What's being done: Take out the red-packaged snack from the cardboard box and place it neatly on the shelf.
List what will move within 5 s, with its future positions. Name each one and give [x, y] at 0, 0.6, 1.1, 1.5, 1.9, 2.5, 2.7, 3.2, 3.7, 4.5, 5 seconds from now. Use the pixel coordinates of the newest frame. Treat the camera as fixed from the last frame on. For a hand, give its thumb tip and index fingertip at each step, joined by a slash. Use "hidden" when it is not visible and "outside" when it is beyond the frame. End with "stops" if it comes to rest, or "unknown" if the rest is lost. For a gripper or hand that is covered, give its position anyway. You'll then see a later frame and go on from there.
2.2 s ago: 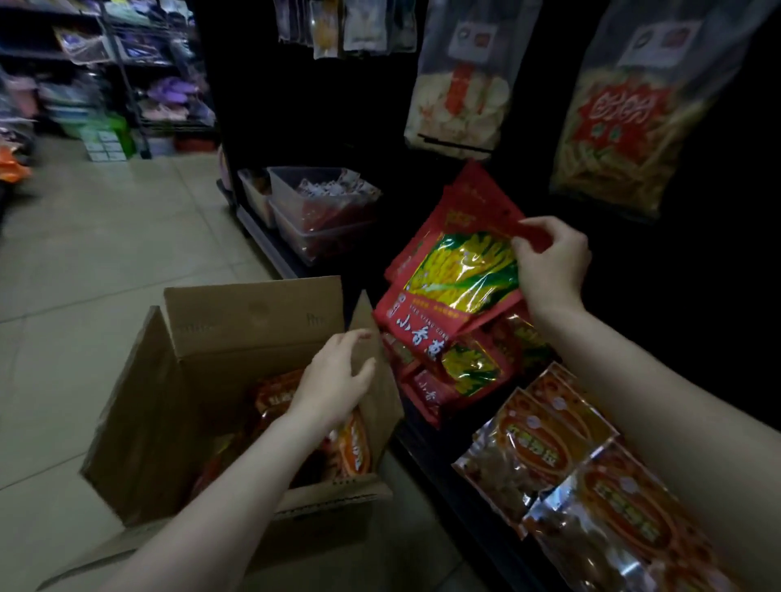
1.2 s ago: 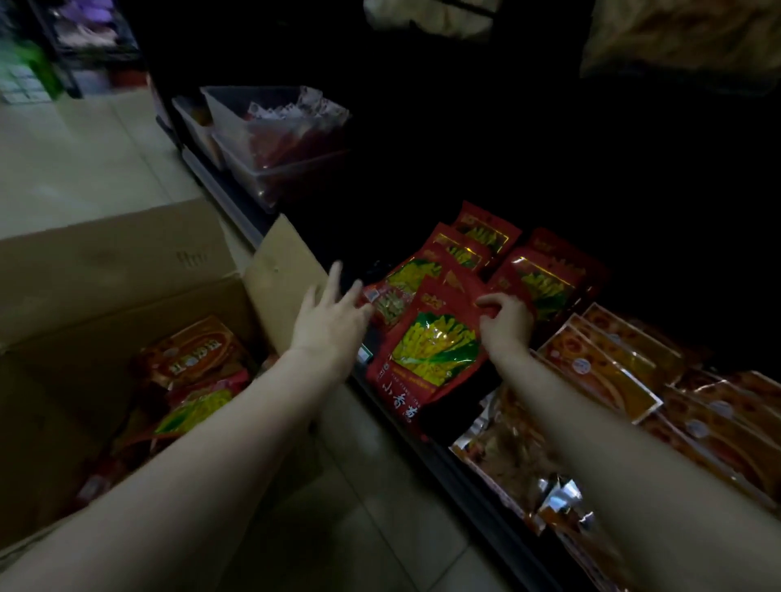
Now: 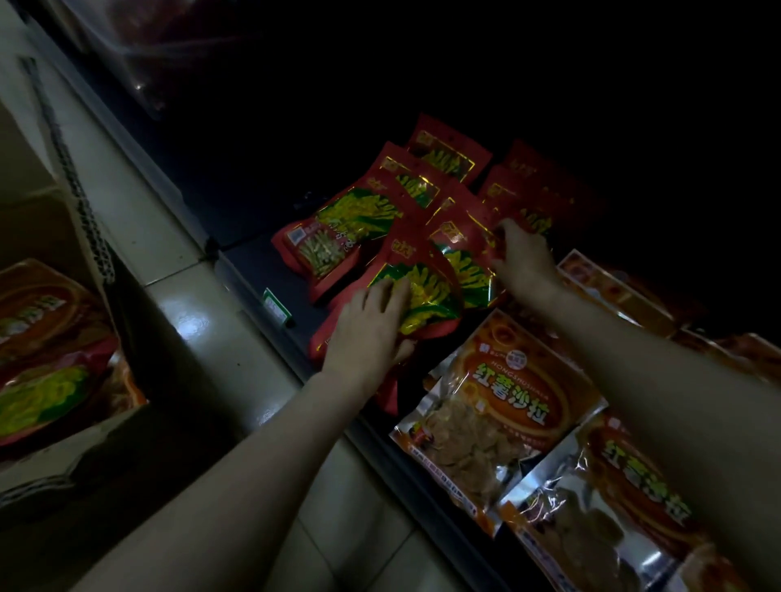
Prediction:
red snack packet: [405, 293] [352, 254] [333, 236] stops
red snack packet: [464, 266] [416, 292] stops
orange snack packet: [122, 385] [122, 385] [122, 385] [122, 385] [122, 385] [122, 385] [122, 385] [122, 385] [76, 408] hidden hidden
left hand: [414, 332]/[408, 264] [357, 317]/[314, 244] [321, 309]/[312, 254] [320, 304]/[307, 243] [309, 281]/[317, 155] outside outside outside [16, 454]/[7, 429] unknown
right hand: [490, 256]/[493, 233] [406, 239]/[410, 207] [368, 236]/[387, 204] [394, 239]/[417, 207] [408, 156]/[429, 119] outside outside [64, 348]/[66, 298] [51, 374]/[20, 349] unknown

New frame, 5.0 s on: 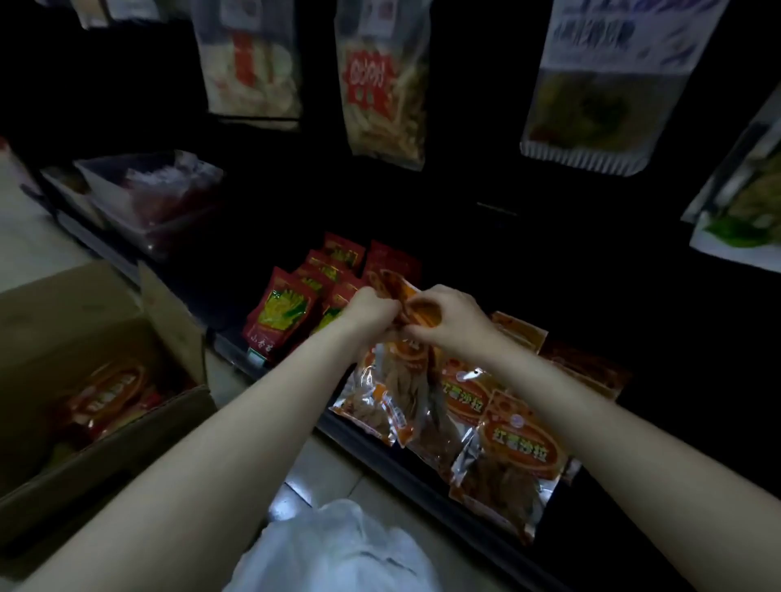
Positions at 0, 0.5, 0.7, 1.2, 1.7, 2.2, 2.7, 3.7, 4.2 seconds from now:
orange snack packet: [372, 366] [404, 325] [404, 334] [413, 327] [413, 327] hidden hidden hidden hidden
orange snack packet: [409, 354] [373, 375] [372, 381] [386, 367] [380, 378] [289, 396] stops
orange snack packet: hidden hidden hidden hidden hidden hidden [73, 477] [111, 373] [101, 306]
orange snack packet: hidden hidden hidden hidden hidden hidden hidden [102, 481] [22, 396]
left hand: [398, 309]/[405, 314] [393, 411]/[368, 373] [386, 403]/[362, 377] [382, 401]/[377, 362] [357, 403]/[360, 376] [133, 307]/[146, 288] [13, 487]/[13, 477] [96, 468]/[81, 469] outside
right hand: [398, 325]/[406, 298] [408, 357]/[408, 332] [417, 361]/[414, 328] [399, 379]/[415, 327] [392, 381]/[396, 343] [197, 273]/[208, 252] [70, 487]/[74, 474] [140, 332]/[140, 334] [112, 261]/[66, 224]

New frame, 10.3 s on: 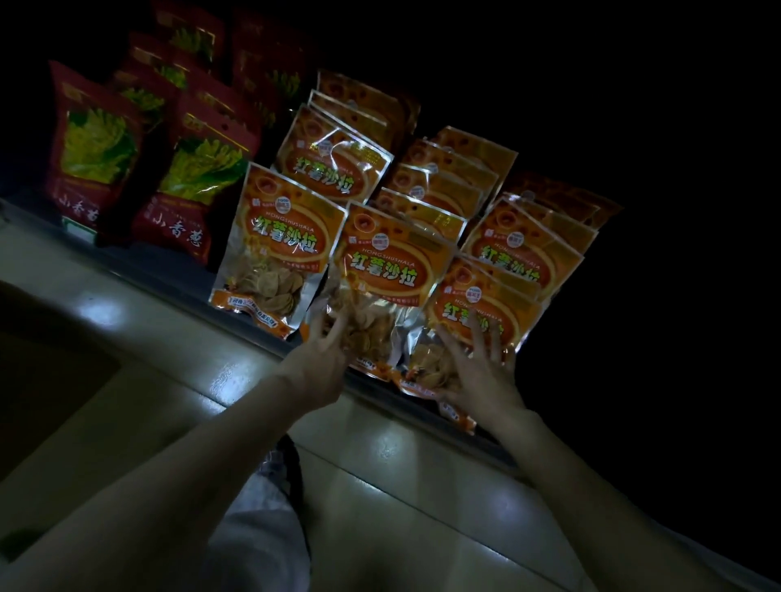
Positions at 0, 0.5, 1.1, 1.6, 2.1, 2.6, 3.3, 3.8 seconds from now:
orange snack packet: [470, 342] [474, 347] [453, 389] hidden hidden hidden hidden hidden
orange snack packet: [376, 287] [388, 303] [373, 314] [373, 314] hidden hidden hidden hidden
left hand: [343, 366]/[353, 338] [347, 353]/[360, 326] [207, 263]/[220, 215] outside outside outside outside outside
right hand: [433, 391]/[440, 317] [435, 396]/[445, 317] [358, 296]/[365, 239] outside outside outside outside outside

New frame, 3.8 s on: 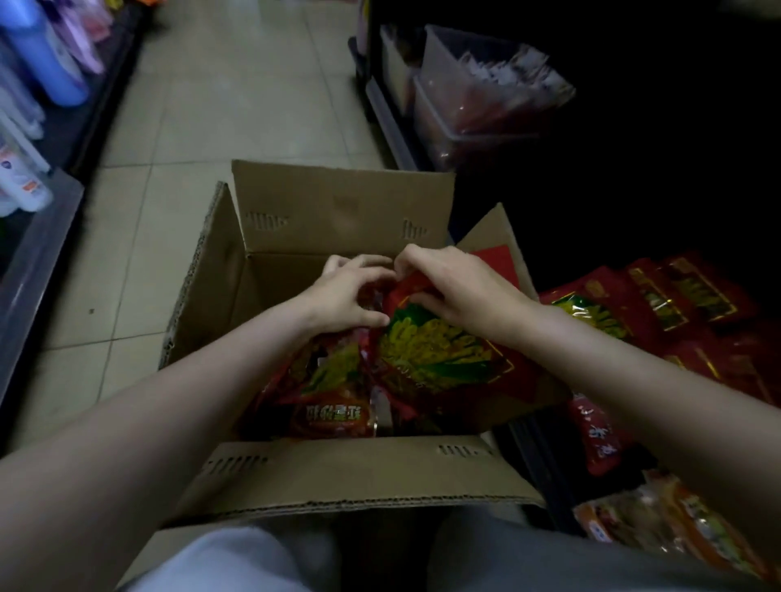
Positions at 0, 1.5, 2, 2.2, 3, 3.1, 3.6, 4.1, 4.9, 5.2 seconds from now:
red snack packet: [327, 360] [640, 203] [651, 222] stops
red snack packet: [445, 342] [570, 239] [574, 266] [569, 263] [599, 248] stops
red snack packet: hidden hidden hidden hidden [360, 389] [362, 394] [345, 357] [357, 283] [602, 232] [619, 224]
red snack packet: hidden hidden hidden hidden [419, 385] [419, 385] [403, 352] [480, 293] outside outside
left hand: [391, 318]/[397, 278] [591, 262]/[595, 212] [562, 256]/[575, 229] [575, 216]/[581, 185] [342, 372]/[336, 331] [345, 400]/[335, 357] [332, 331]/[339, 292] [445, 194]/[463, 192] outside/[739, 205] [758, 177]/[758, 184]
right hand: [414, 296]/[402, 275] [616, 244]/[624, 238] [640, 260]/[671, 254] [652, 242]/[676, 233] [415, 344]/[404, 322] [407, 355]/[391, 335] [415, 314]/[394, 302] [524, 214]/[516, 199] outside outside

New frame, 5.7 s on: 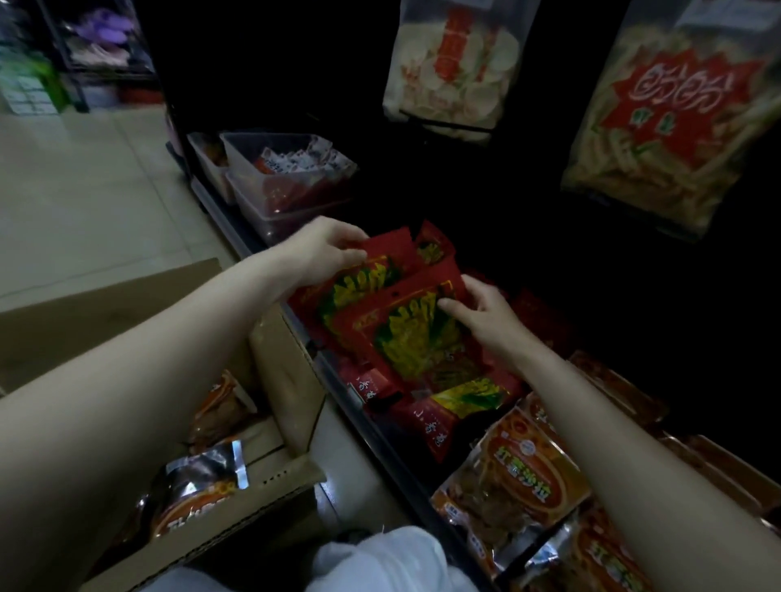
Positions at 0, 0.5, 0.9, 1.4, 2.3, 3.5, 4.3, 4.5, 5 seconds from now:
red snack packet: [354, 287] [385, 236] [387, 258] [386, 260] [386, 260] hidden hidden hidden hidden
red snack packet: [415, 336] [383, 292] [367, 293] stops
red snack packet: [112, 496] [112, 496] [112, 496] [112, 496] [112, 496] [133, 486] [122, 404] [175, 335] [472, 397]
orange snack packet: [199, 491] [199, 491] [199, 491] [199, 491] [199, 491] [195, 538] [196, 340] [322, 271] [616, 439]
left hand: [365, 250]/[372, 239] [356, 238]/[356, 215] [367, 306]/[369, 294] [357, 293]/[360, 275] [137, 502]/[125, 470] [141, 507]/[133, 459] [122, 411]/[83, 361] [161, 342]/[109, 281] [462, 384]/[448, 310]
right hand: [437, 295]/[432, 277] [416, 279]/[428, 266] [393, 294]/[414, 278] [401, 284]/[426, 270] [192, 473]/[184, 435] [256, 517]/[189, 501] [233, 329]/[224, 315] [357, 263]/[367, 233] [645, 443]/[633, 406]

